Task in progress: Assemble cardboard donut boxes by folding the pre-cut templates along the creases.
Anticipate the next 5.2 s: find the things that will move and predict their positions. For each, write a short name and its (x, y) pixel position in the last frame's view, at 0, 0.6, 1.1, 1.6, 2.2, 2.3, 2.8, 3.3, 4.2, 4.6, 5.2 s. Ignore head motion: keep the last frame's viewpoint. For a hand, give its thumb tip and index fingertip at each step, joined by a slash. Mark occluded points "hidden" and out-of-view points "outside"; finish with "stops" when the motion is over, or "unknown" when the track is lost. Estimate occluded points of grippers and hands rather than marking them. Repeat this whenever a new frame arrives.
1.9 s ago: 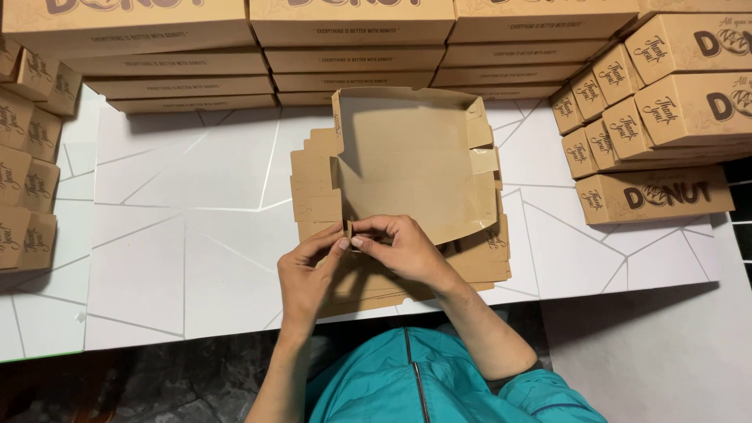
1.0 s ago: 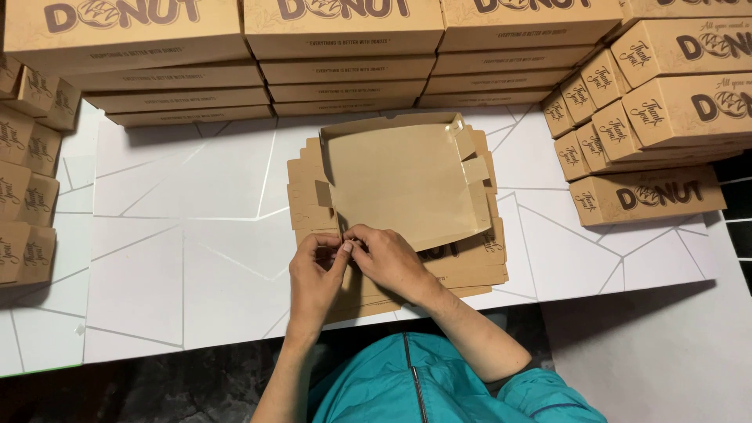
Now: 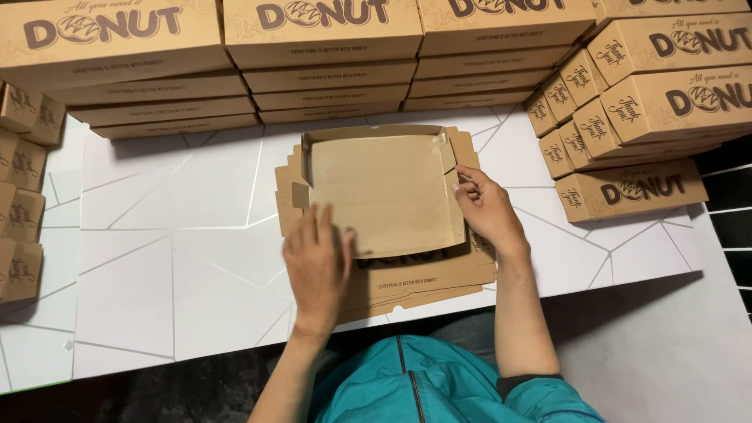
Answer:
brown cardboard donut box: (382, 192) (379, 192) (383, 195) (378, 193) (380, 194) (379, 194) (379, 191) (382, 188) (373, 193) (373, 200) (371, 204)
left hand: (353, 230)/(330, 206) (459, 260)/(468, 233) (322, 213)/(275, 192) (311, 205)/(305, 189) (431, 208)/(419, 198) (442, 196)/(432, 190) (448, 184)/(441, 197) (451, 174)/(444, 196) (445, 203)/(438, 211) (445, 209)/(433, 212) (443, 221)/(429, 228)
right hand: (457, 190)/(459, 169) (455, 183)/(454, 174) (451, 186)/(454, 177) (445, 193)/(443, 173) (446, 204)/(455, 183) (448, 206)/(456, 183) (454, 205)/(456, 187) (451, 215)/(456, 184) (463, 203)/(459, 202) (460, 200)/(454, 197) (456, 202)/(452, 201)

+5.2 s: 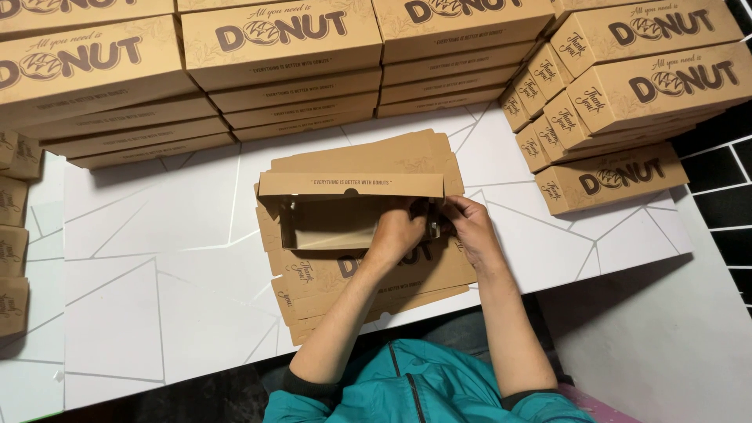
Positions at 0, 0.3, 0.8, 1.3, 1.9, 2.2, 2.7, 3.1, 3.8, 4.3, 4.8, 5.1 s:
brown cardboard donut box: (354, 210) (354, 213) (354, 205) (355, 207) (356, 209) (357, 198) (359, 210) (356, 208) (360, 217) (371, 218) (383, 218) (384, 219)
left hand: (425, 222)/(413, 230) (432, 215)/(417, 221) (424, 206)/(420, 203) (418, 222)/(421, 219) (288, 225)/(270, 216) (280, 220)/(272, 201) (278, 230)/(270, 192) (274, 214)/(280, 208) (275, 222)/(284, 230) (292, 235)/(297, 224) (308, 256)/(308, 245) (308, 250)/(310, 247)
right hand: (437, 203)/(433, 201) (435, 205)/(432, 206) (428, 212)/(427, 212) (429, 213)/(430, 226) (431, 208)/(429, 227) (429, 203)/(433, 219) (428, 201)/(433, 214) (433, 214)/(459, 209) (337, 265)/(324, 250) (310, 256)/(300, 230) (316, 255)/(338, 259) (313, 256)/(342, 258)

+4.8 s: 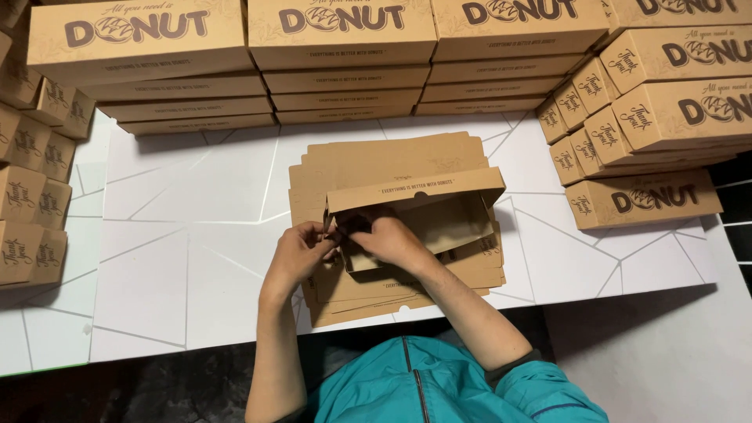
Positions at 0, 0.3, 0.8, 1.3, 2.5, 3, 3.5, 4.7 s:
left hand: (337, 246)/(337, 235) (337, 240)/(339, 238) (335, 234)/(340, 234) (332, 215)/(334, 215) (364, 240)/(350, 229) (367, 247)/(366, 233) (365, 246)/(367, 232) (379, 250)/(360, 214)
right hand: (347, 246)/(366, 252) (346, 246)/(371, 252) (334, 234)/(364, 245) (350, 233)/(371, 227) (361, 233)/(378, 205) (382, 233)/(368, 217) (375, 235)/(376, 218) (382, 260)/(392, 229)

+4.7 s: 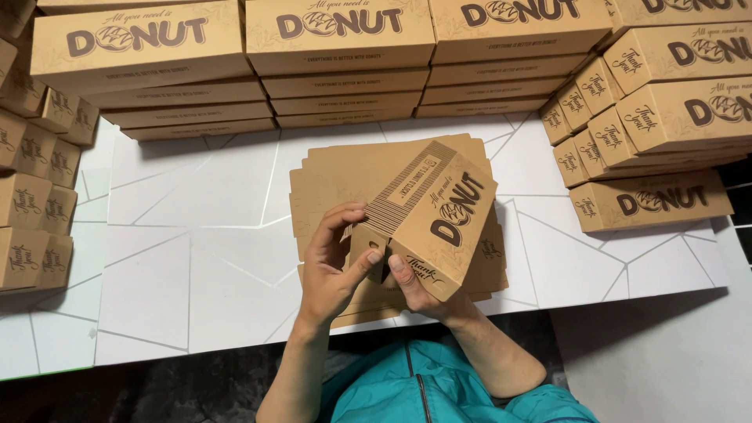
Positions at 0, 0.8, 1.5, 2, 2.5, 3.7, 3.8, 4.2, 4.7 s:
brown cardboard donut box: (427, 219) (420, 210) (413, 204) (379, 193) (385, 206) (388, 195) (389, 190) (389, 195) (389, 197)
left hand: (381, 248)/(361, 212) (364, 233)/(343, 219) (330, 241)/(333, 193) (296, 208)/(303, 188) (294, 206)/(302, 176) (311, 200)/(310, 190) (308, 203)/(304, 181) (307, 207)/(305, 181) (304, 205)/(304, 170)
right hand: (384, 258)/(393, 227) (360, 262)/(376, 236) (384, 293)/(393, 262) (453, 193)/(465, 161) (476, 213)/(456, 159) (457, 186)/(460, 172) (459, 184)/(463, 173) (470, 194)/(464, 173) (473, 197)/(465, 174)

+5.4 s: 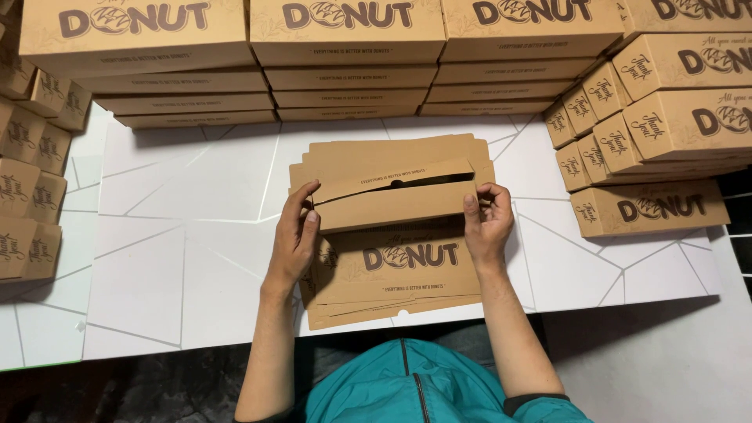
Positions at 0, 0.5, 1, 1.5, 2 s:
left hand: (312, 209)/(316, 182) (313, 212)/(319, 184) (312, 213)/(314, 178) (313, 213)/(318, 189) (347, 234)/(319, 193)

